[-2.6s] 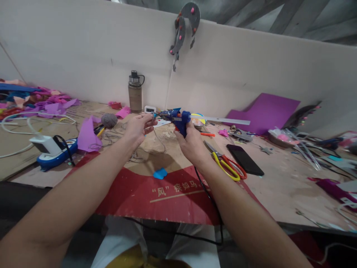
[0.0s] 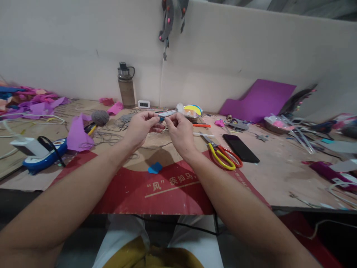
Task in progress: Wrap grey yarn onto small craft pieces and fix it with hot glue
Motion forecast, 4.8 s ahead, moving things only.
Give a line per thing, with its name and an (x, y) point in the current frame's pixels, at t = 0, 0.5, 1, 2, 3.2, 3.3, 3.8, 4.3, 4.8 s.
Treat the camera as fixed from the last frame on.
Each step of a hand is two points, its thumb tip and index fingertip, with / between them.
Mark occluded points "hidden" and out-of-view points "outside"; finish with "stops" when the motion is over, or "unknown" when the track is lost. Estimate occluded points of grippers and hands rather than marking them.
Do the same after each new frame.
small blue craft piece with grey yarn: (161, 119) (162, 120) (162, 122) (161, 124) (162, 125) stops
left hand: (161, 118)/(159, 118) (162, 120)/(161, 119) (163, 122)/(162, 122) (161, 122)/(159, 125) (162, 123)/(161, 127) (163, 122)/(161, 127) (163, 125)/(162, 126) (162, 126)/(161, 128) (162, 126)/(162, 129)
right hand: (167, 117)/(167, 123) (167, 118)/(165, 122) (166, 120)/(165, 125) (165, 120)/(164, 126) (162, 126)/(164, 128) (161, 126)/(165, 130) (163, 128)/(167, 131) (166, 124)/(167, 128) (166, 123)/(167, 128)

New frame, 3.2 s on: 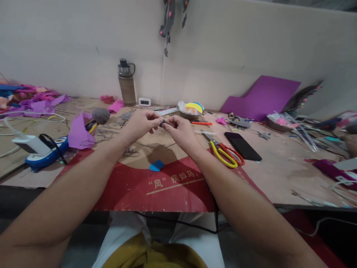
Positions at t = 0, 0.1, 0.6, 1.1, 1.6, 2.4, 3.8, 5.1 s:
left hand: (163, 121)/(162, 125) (164, 120)/(162, 125) (164, 122)/(163, 123) (163, 124)/(162, 125) (164, 123)/(163, 126) (161, 117)/(161, 119) (159, 115)/(158, 116) (167, 127)/(165, 128)
right hand: (163, 124)/(165, 126) (162, 124)/(166, 128) (164, 126)/(168, 129) (167, 122)/(169, 125) (167, 120)/(169, 125) (162, 127)/(159, 131) (161, 129)/(161, 129) (169, 123)/(171, 128)

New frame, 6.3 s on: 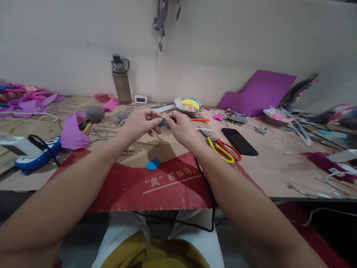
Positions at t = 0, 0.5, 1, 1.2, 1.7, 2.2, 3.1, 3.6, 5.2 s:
scissors with red and yellow handles: (220, 147) (220, 147) (220, 147) (214, 143) (219, 134) (211, 132) (192, 128) (191, 129) (213, 149)
small blue craft piece with grey yarn: (163, 122) (159, 118) (153, 114) (152, 113) (149, 113) (147, 114) (150, 116) (151, 117) (149, 110)
left hand: (164, 120)/(163, 119) (160, 120)/(159, 122) (155, 116)/(153, 117) (154, 114)/(152, 116) (148, 114)/(146, 115) (148, 116)/(146, 118) (151, 116)/(148, 120) (153, 118)/(150, 121) (151, 111)/(148, 114)
right hand: (166, 117)/(166, 122) (168, 116)/(167, 118) (213, 132)/(214, 135) (218, 147)/(220, 143) (217, 146)/(212, 142) unknown

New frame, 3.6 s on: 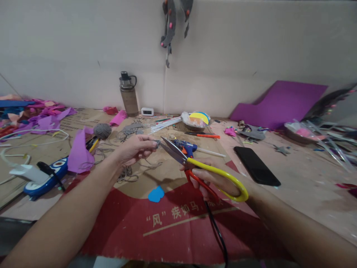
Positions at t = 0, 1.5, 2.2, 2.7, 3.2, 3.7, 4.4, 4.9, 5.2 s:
scissors with red and yellow handles: (200, 170) (226, 179) (234, 180) (234, 180) (234, 180) (234, 180) (234, 180) (234, 180) (226, 178)
small blue craft piece with grey yarn: (157, 143) (155, 135) (160, 141) (162, 142) (162, 140) (163, 142) (163, 142) (156, 138) (153, 134)
left hand: (159, 145)/(156, 146) (157, 137)/(154, 139) (162, 142)/(158, 144) (163, 141)/(160, 142) (163, 140)/(161, 139) (163, 142)/(161, 139) (164, 141)/(163, 138) (156, 136)/(154, 137) (152, 131)/(151, 133)
right hand: (190, 171)/(183, 173) (228, 178)/(218, 173) (160, 148)/(165, 143) (164, 144)/(165, 151) (166, 142)/(167, 149) (167, 144)/(166, 149) (167, 146)/(165, 150) (173, 152)/(173, 155) (228, 171)/(225, 170)

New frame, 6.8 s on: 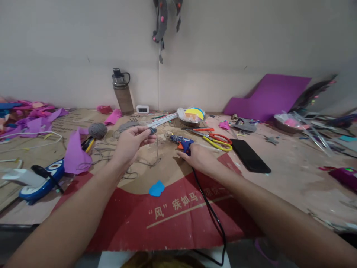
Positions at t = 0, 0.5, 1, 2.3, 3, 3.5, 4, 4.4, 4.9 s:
blue hot glue gun: (185, 144) (185, 140) (191, 123) (182, 132) (188, 130) (190, 140) (195, 145) stops
right hand: (179, 150)/(188, 153) (191, 148)/(187, 141) (187, 138)/(188, 135) (179, 147)/(178, 136) (184, 145)/(183, 139) (190, 144)/(195, 146) (152, 138)/(158, 133) (160, 132)/(160, 136) (161, 131)/(163, 137)

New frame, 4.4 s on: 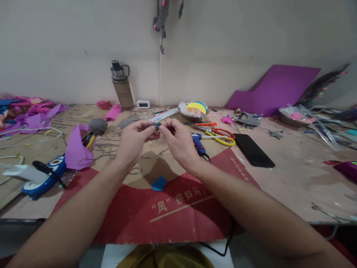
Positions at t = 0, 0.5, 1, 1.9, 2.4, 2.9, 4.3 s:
small blue craft piece with grey yarn: (157, 127) (158, 127) (158, 129) (162, 130) (163, 134) (163, 136) (161, 137)
left hand: (159, 127)/(156, 125) (158, 126)/(157, 126) (159, 127)/(157, 128) (161, 130)/(161, 128) (163, 133)/(161, 136) (159, 126)/(159, 135) (162, 138)/(161, 139)
right hand: (161, 126)/(162, 130) (163, 125)/(165, 131) (163, 126)/(166, 132) (167, 127)/(168, 134) (165, 130)/(166, 136) (166, 132)/(167, 138) (164, 136)/(164, 137)

